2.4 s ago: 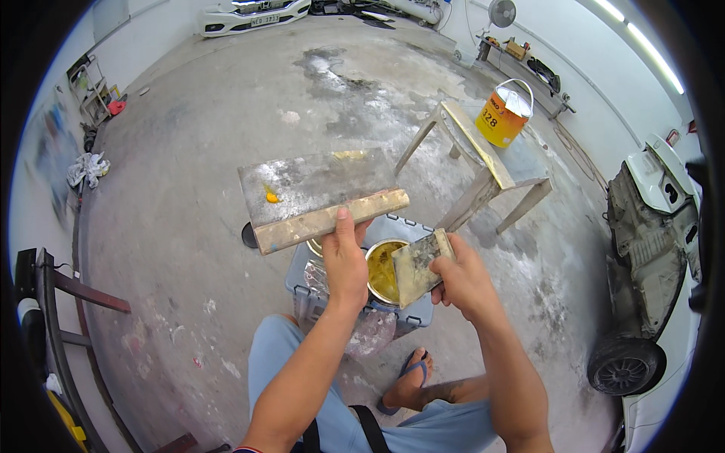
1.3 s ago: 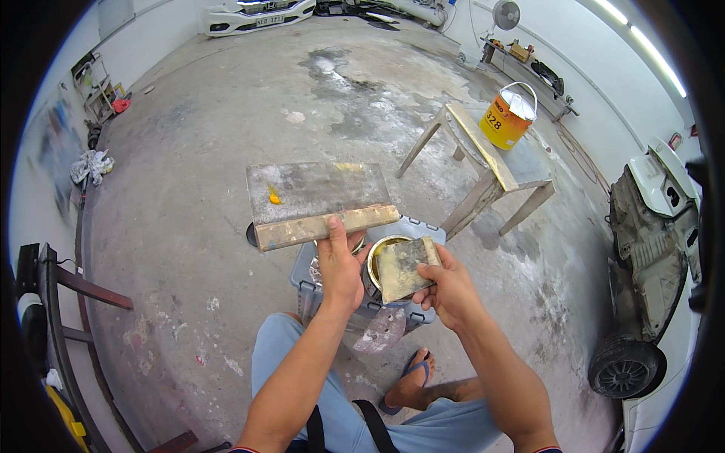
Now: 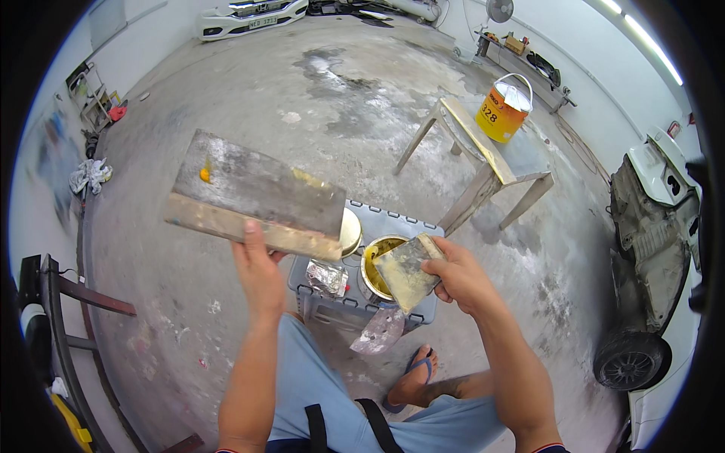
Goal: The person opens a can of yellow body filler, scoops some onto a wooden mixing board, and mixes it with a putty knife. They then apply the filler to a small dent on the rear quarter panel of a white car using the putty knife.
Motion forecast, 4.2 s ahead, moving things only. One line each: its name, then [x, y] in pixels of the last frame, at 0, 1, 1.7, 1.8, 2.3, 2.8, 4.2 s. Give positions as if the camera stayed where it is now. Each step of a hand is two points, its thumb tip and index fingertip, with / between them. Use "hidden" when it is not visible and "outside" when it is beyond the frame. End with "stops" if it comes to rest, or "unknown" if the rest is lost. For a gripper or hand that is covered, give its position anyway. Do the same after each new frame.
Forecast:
wide metal mixing board with wooden grip: [261, 195] [340, 173] [339, 175] [339, 174] [325, 184] [346, 185] [335, 203]
small putty knife: [409, 272] [409, 258] [402, 261] [401, 260] [407, 255] [400, 258] [416, 248]
left hand: [250, 220]/[253, 207] [331, 147]/[330, 146] [331, 144]/[333, 146] [330, 143]/[332, 146] [306, 156]/[319, 169] [342, 148]/[344, 163] [327, 166]/[336, 179]
right hand: [424, 266]/[417, 247] [425, 252]/[418, 229] [419, 251]/[409, 237] [418, 251]/[407, 234] [422, 247]/[413, 227] [416, 249]/[405, 232] [434, 241]/[417, 215]

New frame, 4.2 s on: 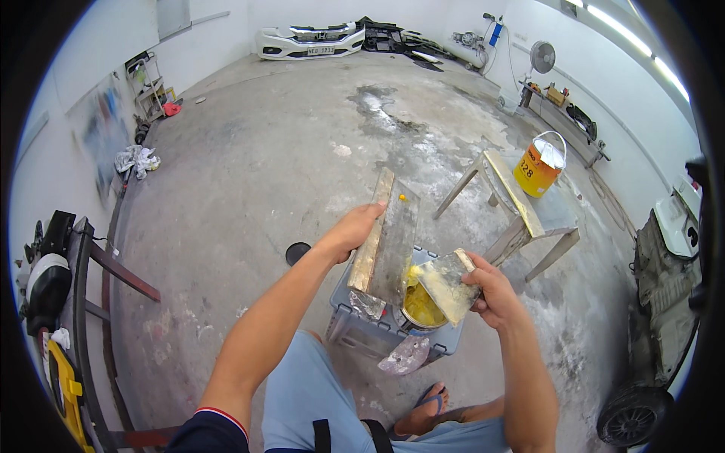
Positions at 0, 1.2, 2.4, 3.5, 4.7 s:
wide metal mixing board with wooden grip: [384, 236] [391, 228] [399, 221] [353, 255] [350, 286]
small putty knife: [450, 284] [464, 276] [479, 288] [450, 309] [413, 297]
left hand: [382, 202]/[387, 215] [367, 189]/[383, 207] [370, 181]/[390, 197] [310, 234]/[344, 231] [314, 265]/[343, 263]
right hand: [467, 279]/[454, 255] [484, 296]/[473, 285] [498, 283]/[489, 270] [460, 308]/[458, 287] [444, 326]/[414, 312]

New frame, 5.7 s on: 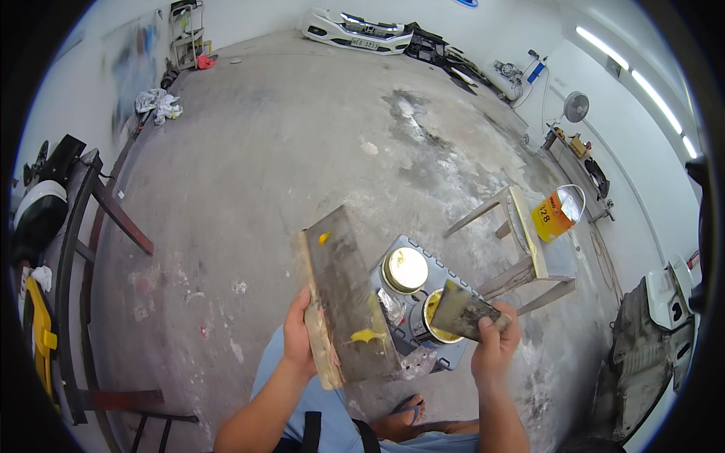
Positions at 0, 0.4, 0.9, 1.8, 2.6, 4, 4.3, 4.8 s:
wide metal mixing board with wooden grip: [346, 297] [315, 310] [232, 348] [220, 342] [212, 352] [276, 325] [273, 327] [297, 318]
small putty knife: [467, 313] [372, 399] hidden hidden hidden hidden hidden hidden
round metal can lid: [406, 270] [406, 270] [411, 266] [400, 257] [424, 253] [446, 310] [442, 305] [448, 307]
left hand: [303, 287]/[342, 279] [265, 319]/[302, 304] [197, 359]/[220, 340] [186, 352]/[209, 334] [178, 362]/[199, 343] [235, 320]/[267, 313] [232, 322]/[265, 316] [262, 308]/[291, 305]
right hand: [479, 319]/[482, 307] [334, 316]/[331, 301] [392, 259]/[386, 257] [403, 280]/[398, 217] [414, 237]/[415, 236] [449, 329]/[463, 306] [424, 307]/[470, 256] [397, 309]/[387, 286]

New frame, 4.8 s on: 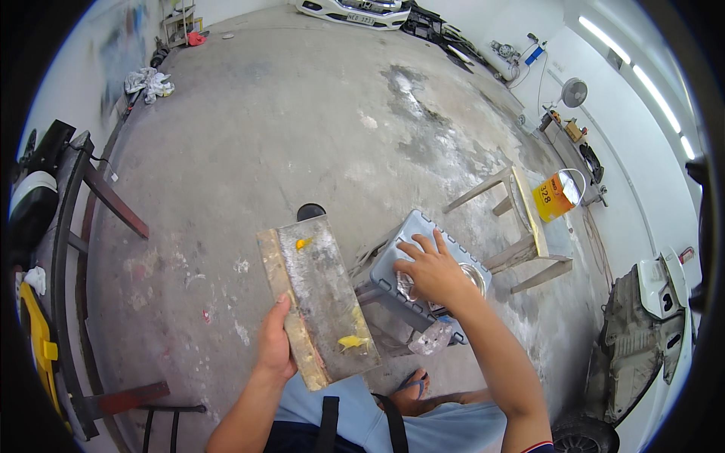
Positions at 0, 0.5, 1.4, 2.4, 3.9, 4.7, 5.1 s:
wide metal mixing board with wooden grip: [317, 302] [393, 258] [409, 300] [414, 308] [405, 302] [400, 281] [401, 283]
small putty knife: hidden hidden [431, 268] [443, 286] [436, 273] hidden hidden
crumpled silver hardener tube: [407, 284] [475, 279] [439, 309] [443, 312] [440, 295] [489, 322] [481, 327]
small red tube cap: hidden [458, 273] [443, 298] [454, 305] [456, 283] stops
left hand: [281, 294]/[309, 288] [356, 244]/[395, 241] [370, 280]/[406, 271] [374, 290]/[407, 284] [363, 288]/[396, 279] [360, 288]/[381, 275] [373, 296]/[386, 286]
right hand: [413, 289]/[404, 266] [481, 275]/[492, 262] [451, 309]/[455, 295] [460, 313]/[461, 305] [459, 291]/[461, 273] [472, 320]/[474, 307] [476, 322]/[469, 312]

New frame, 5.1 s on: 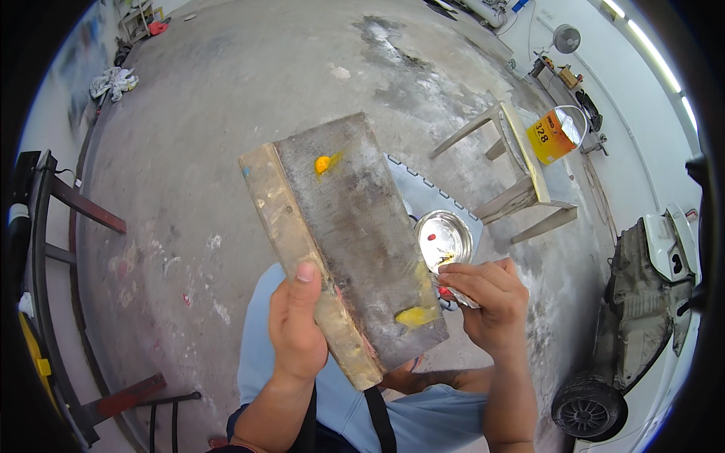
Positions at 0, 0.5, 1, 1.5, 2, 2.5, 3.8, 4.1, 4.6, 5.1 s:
wide metal mixing board with wooden grip: [343, 243] [332, 239] [332, 231] [345, 223] [357, 227] [354, 224] [330, 245] [360, 267] [330, 273] [348, 276]
small putty knife: hidden hidden hidden hidden hidden hidden [380, 361] [366, 309] [342, 217] [382, 231]
crumpled silver hardener tube: [462, 297] [449, 302] [442, 313] [427, 314] [426, 316] [428, 313] [492, 261] [442, 242] [376, 242] [398, 260]
left hand: [298, 266]/[329, 249] [299, 274]/[340, 273] [332, 299]/[339, 287] [359, 318]/[357, 287] [370, 328]/[359, 280] [369, 326]/[362, 286] [280, 247]/[316, 231] [304, 260]/[349, 239] [273, 266]/[314, 242] [290, 259]/[334, 243]
right hand: [457, 290]/[444, 278] [452, 297]/[444, 287] [448, 308]/[445, 297] [440, 317]/[433, 303] [443, 323]/[435, 310] [447, 319]/[436, 305] [481, 254]/[480, 254] [438, 232]/[442, 220] [406, 266]/[405, 248] [429, 247]/[429, 233]

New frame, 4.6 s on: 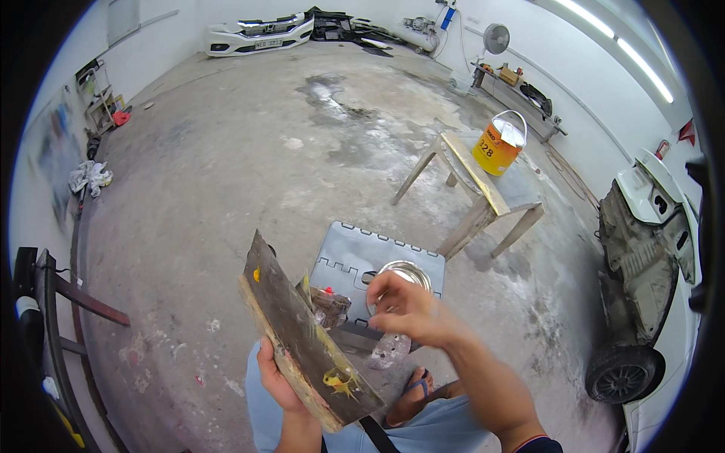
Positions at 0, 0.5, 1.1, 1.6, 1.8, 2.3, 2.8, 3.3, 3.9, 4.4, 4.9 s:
wide metal mixing board with wooden grip: [306, 336] [322, 336] [336, 340] [340, 338] [337, 336] [327, 331] [333, 279] [329, 255] hidden hidden hidden
small putty knife: [305, 291] [340, 294] [364, 299] [369, 301] [365, 297] [352, 289] hidden hidden hidden hidden hidden
crumpled silver hardener tube: [330, 307] [354, 315] [375, 322] [379, 324] [374, 322] [365, 318] hidden hidden [343, 282] stops
small red tube cap: [381, 289] [380, 289] [377, 309] [380, 311] [377, 310] [361, 302] hidden hidden hidden hidden hidden
left hand: [260, 339]/[287, 315] [273, 331]/[304, 312] [287, 330]/[325, 313] [290, 331]/[326, 314] [288, 330]/[323, 313] [282, 321]/[314, 304] [302, 258]/[319, 264] [291, 227]/[323, 232] unknown
right hand: [365, 318]/[364, 303] [385, 296]/[382, 285] [386, 309]/[379, 300] [383, 315]/[386, 307] [378, 312]/[384, 303] [399, 285]/[407, 291] [453, 273]/[459, 266] [451, 255]/[458, 239] unknown

